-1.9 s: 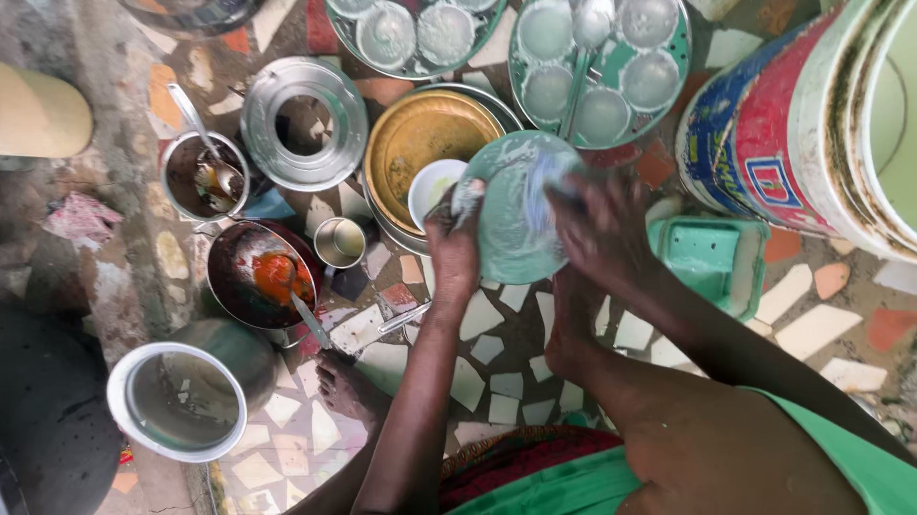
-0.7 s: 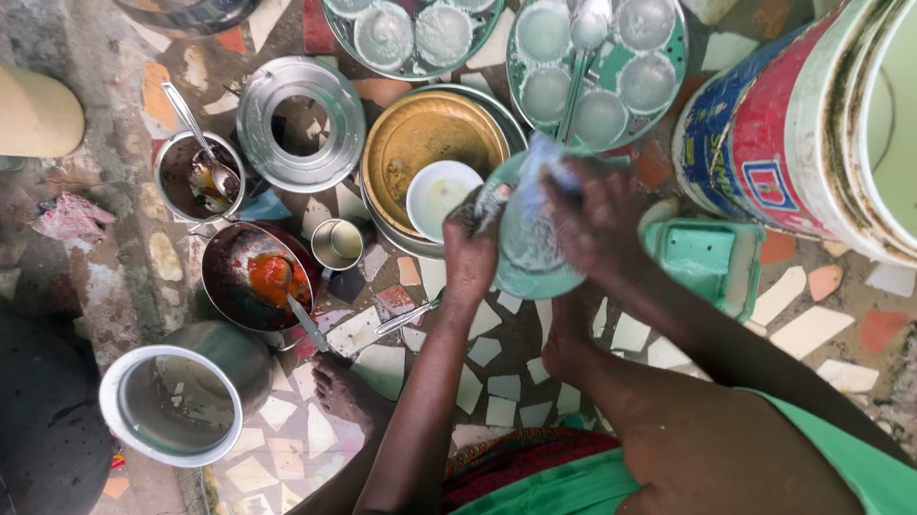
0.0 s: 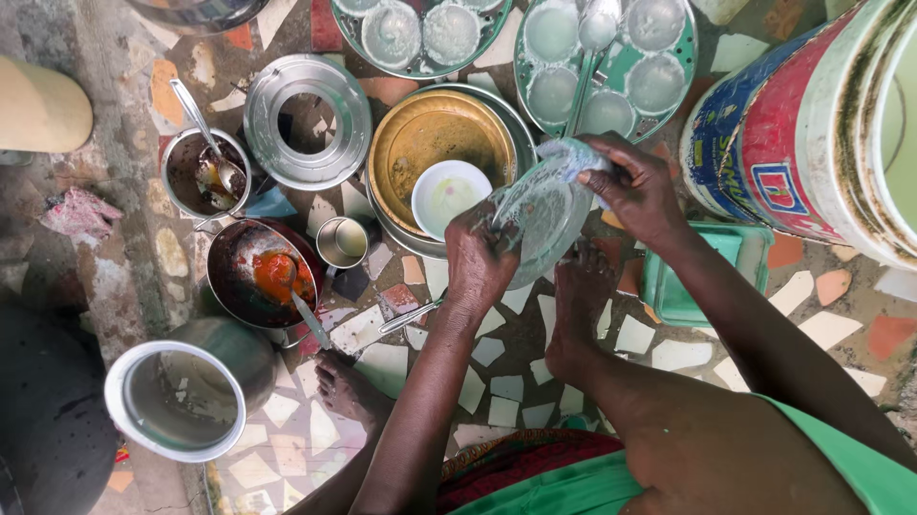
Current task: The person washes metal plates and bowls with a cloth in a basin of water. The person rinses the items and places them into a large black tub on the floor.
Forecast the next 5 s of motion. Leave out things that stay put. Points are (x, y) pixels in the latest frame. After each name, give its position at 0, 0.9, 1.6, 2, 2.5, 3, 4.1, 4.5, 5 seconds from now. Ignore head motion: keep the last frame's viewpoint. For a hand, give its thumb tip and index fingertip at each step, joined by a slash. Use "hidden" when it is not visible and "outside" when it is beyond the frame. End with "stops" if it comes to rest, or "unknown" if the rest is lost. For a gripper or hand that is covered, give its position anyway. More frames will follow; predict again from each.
small round steel plate: (542, 219) (541, 239) (546, 237) (550, 258) (544, 195) (543, 218) (549, 210) (551, 204) (531, 191)
blue scrubbing cloth: (573, 157) (536, 215) (556, 200) (530, 225) (516, 189) (538, 168) (546, 184) (533, 208) (521, 243)
left hand: (511, 228)/(510, 203) (524, 240)/(528, 229) (520, 245)/(520, 238) (536, 251)/(539, 229) (514, 222)/(510, 188) (506, 229)/(514, 197) (515, 212)/(510, 197) (508, 201)/(510, 181) (487, 190)/(492, 175)
right hand: (577, 180)/(576, 140) (560, 221)/(549, 193) (573, 214)/(563, 177) (559, 231)/(536, 209) (538, 227)/(532, 184) (558, 217)/(532, 183) (566, 219)/(546, 187) (553, 231)/(531, 201) (548, 267)/(522, 244)

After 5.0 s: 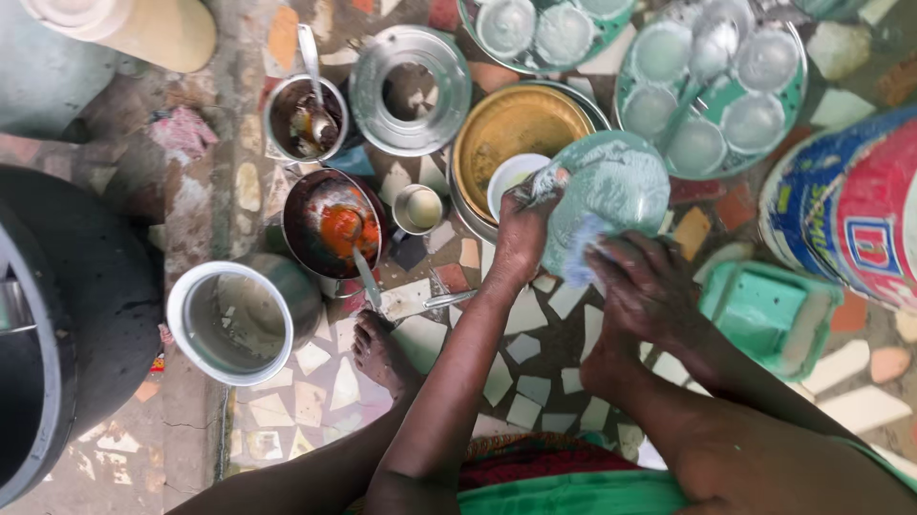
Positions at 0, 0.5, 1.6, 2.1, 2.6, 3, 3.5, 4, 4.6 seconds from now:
small round steel plate: (603, 203) (627, 198) (644, 190) (603, 182) (609, 251) (611, 266) (615, 238) (616, 244) (600, 242)
blue scrubbing cloth: (586, 249) (632, 188) hidden (558, 250) (656, 202) (636, 225) (698, 190) (636, 216) (588, 287)
left hand: (561, 193)/(568, 181) (611, 174)/(605, 178) (639, 133)/(623, 144) (564, 173)/(561, 169) (581, 244)/(587, 219) (578, 258)/(585, 240) (578, 244)/(579, 213) (592, 250)/(592, 223) (554, 225)/(553, 211)
right hand: (607, 278)/(588, 250) (590, 218)/(576, 185) unknown

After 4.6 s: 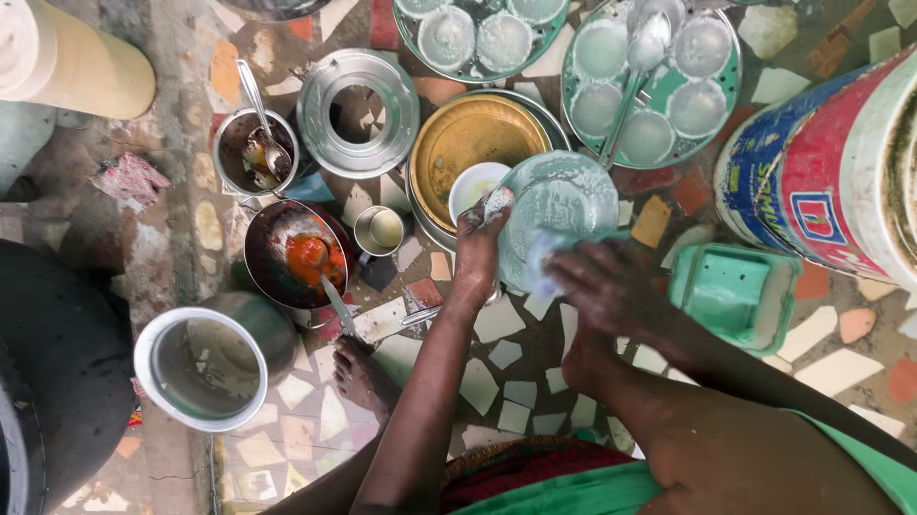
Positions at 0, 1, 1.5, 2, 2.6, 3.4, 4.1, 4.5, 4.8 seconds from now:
small round steel plate: (556, 219) (575, 218) (554, 215) (559, 226) (578, 209) (588, 206) (590, 203) (588, 210) (581, 217)
blue scrubbing cloth: (546, 266) (529, 250) (558, 224) (563, 178) (657, 194) (546, 231) (547, 227) (543, 237) (629, 173)
left hand: (507, 208)/(507, 194) (521, 208)/(523, 191) (508, 204)/(511, 188) (520, 209)/(523, 190) (520, 215)/(494, 198) (552, 233)/(551, 198) (555, 237)/(548, 203) (553, 238)/(549, 210) (557, 240)/(546, 202)
right hand: (566, 271)/(548, 250) (561, 270)/(539, 246) (572, 255)/(553, 226) (574, 221)/(562, 185) (628, 210)/(635, 185) (591, 240)/(557, 226) (585, 239)/(558, 216) (572, 247)/(550, 224) (628, 172)/(621, 158)

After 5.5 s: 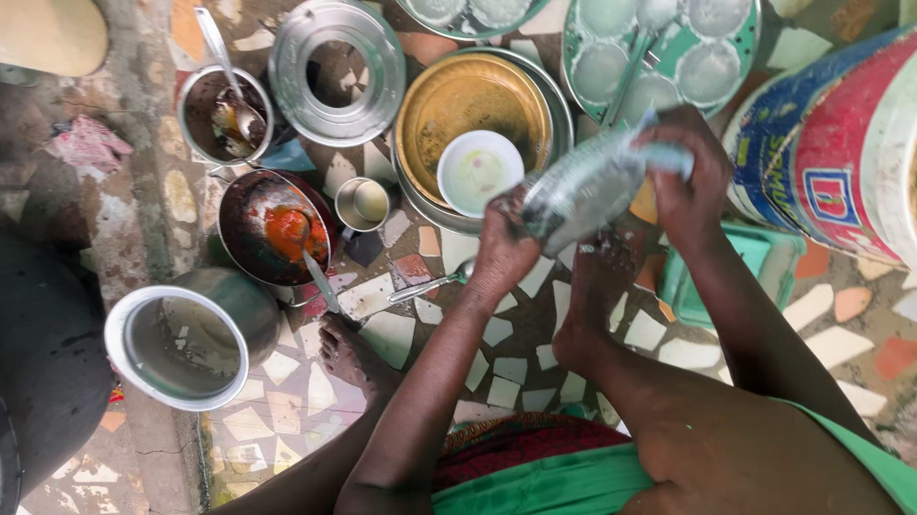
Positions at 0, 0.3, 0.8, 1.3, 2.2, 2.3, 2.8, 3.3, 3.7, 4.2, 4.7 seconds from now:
small round steel plate: (585, 192) (563, 219) (574, 192) (575, 214) (570, 161) (571, 178) (567, 182) (577, 174) (583, 185) (577, 196) (584, 187)
blue scrubbing cloth: (659, 153) (559, 214) (644, 147) (577, 215) (546, 212) (584, 168) (576, 179) (541, 239) (580, 201) (591, 173) (542, 211)
left hand: (560, 221)/(543, 196) (556, 231)/(547, 206) (555, 218)/(546, 199) (568, 238)/(543, 209) (528, 190)/(524, 184) (528, 189)/(534, 179) (518, 185)/(531, 178) (519, 180)/(529, 179) (549, 197)/(545, 180) (550, 219)/(537, 197) (550, 218)/(553, 203)
right hand: (630, 182)/(621, 158) (576, 209)/(568, 193) (621, 174)/(610, 147) (595, 202)/(593, 181) (577, 222)/(566, 172) (588, 207)/(578, 152) (577, 215)/(574, 158) (561, 236)/(547, 191) (595, 216)/(586, 169) (596, 198)/(582, 146) (569, 214)/(556, 170)

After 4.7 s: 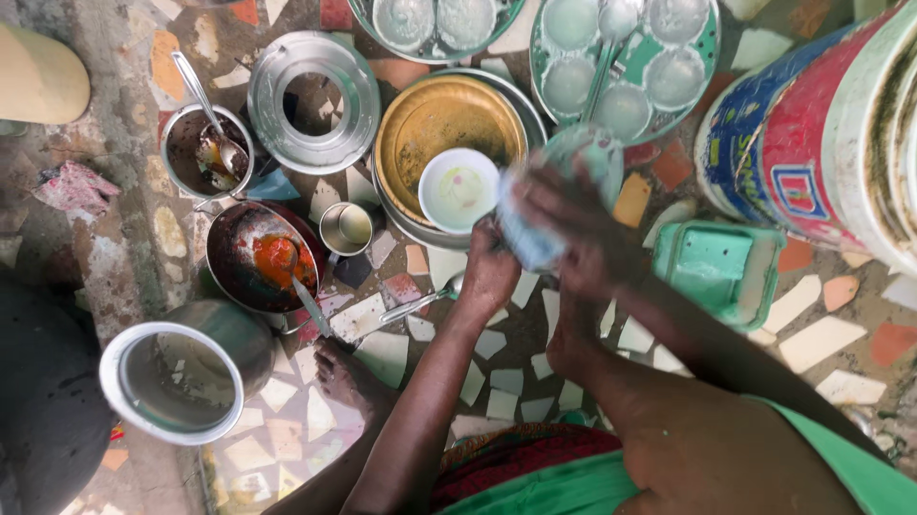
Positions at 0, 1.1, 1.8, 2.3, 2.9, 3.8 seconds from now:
small round steel plate: (567, 195) (555, 201) (547, 245) (555, 241) (562, 202) (566, 177)
blue scrubbing cloth: (526, 222) (560, 199) (554, 258) (575, 227) (603, 166) (540, 198)
left hand: (536, 227)/(539, 212) (521, 216)/(528, 192) (541, 253)/(541, 247) (540, 249)/(538, 229) (540, 231)/(536, 215) (521, 209)/(510, 191)
right hand: (552, 223)/(536, 181) (564, 202)/(542, 172) (565, 236)/(560, 208) (562, 238)/(560, 214) (576, 187)/(583, 152) (554, 206)/(563, 151)

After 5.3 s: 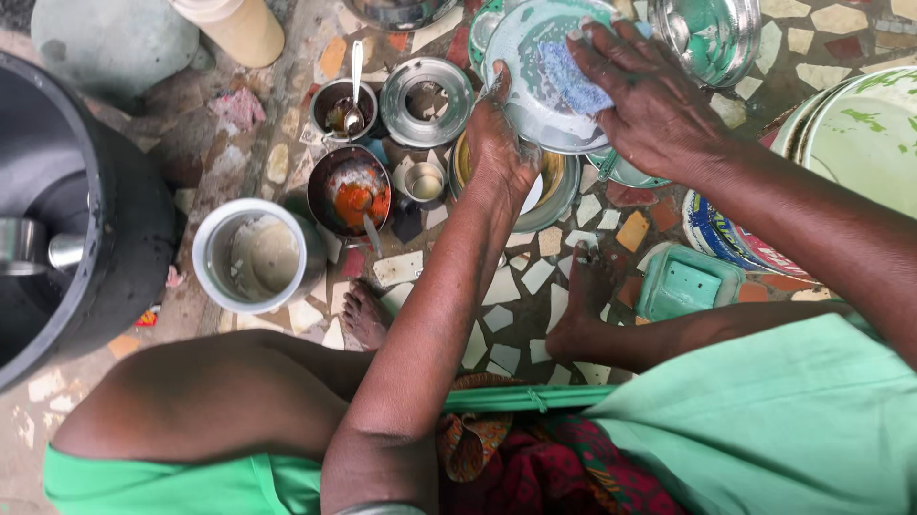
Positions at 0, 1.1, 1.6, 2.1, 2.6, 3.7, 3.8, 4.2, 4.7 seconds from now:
small round steel plate: (556, 72) (575, 76) (565, 89) (585, 99) (598, 150) (580, 134) (581, 145) (585, 148) (579, 141)
blue scrubbing cloth: (576, 77) (549, 96) (575, 47) (536, 95) (549, 134) (586, 73) (555, 121) (560, 120) (598, 58)
left hand: (501, 61)/(525, 54) (511, 80)/(542, 74) (518, 94)/(535, 87) (553, 121)/(555, 106) (575, 151)/(571, 132) (573, 137)/(570, 118) (573, 143)/(572, 128) (564, 139)/(562, 126) (562, 144)/(553, 128)
right hand: (608, 112)/(578, 40) (573, 129)/(551, 68) (565, 99)/(551, 29) (556, 92)/(548, 57) (578, 116)/(567, 82) (594, 77)/(591, 52) (582, 103)/(574, 75) (593, 121)/(576, 83) (582, 94)/(581, 61)

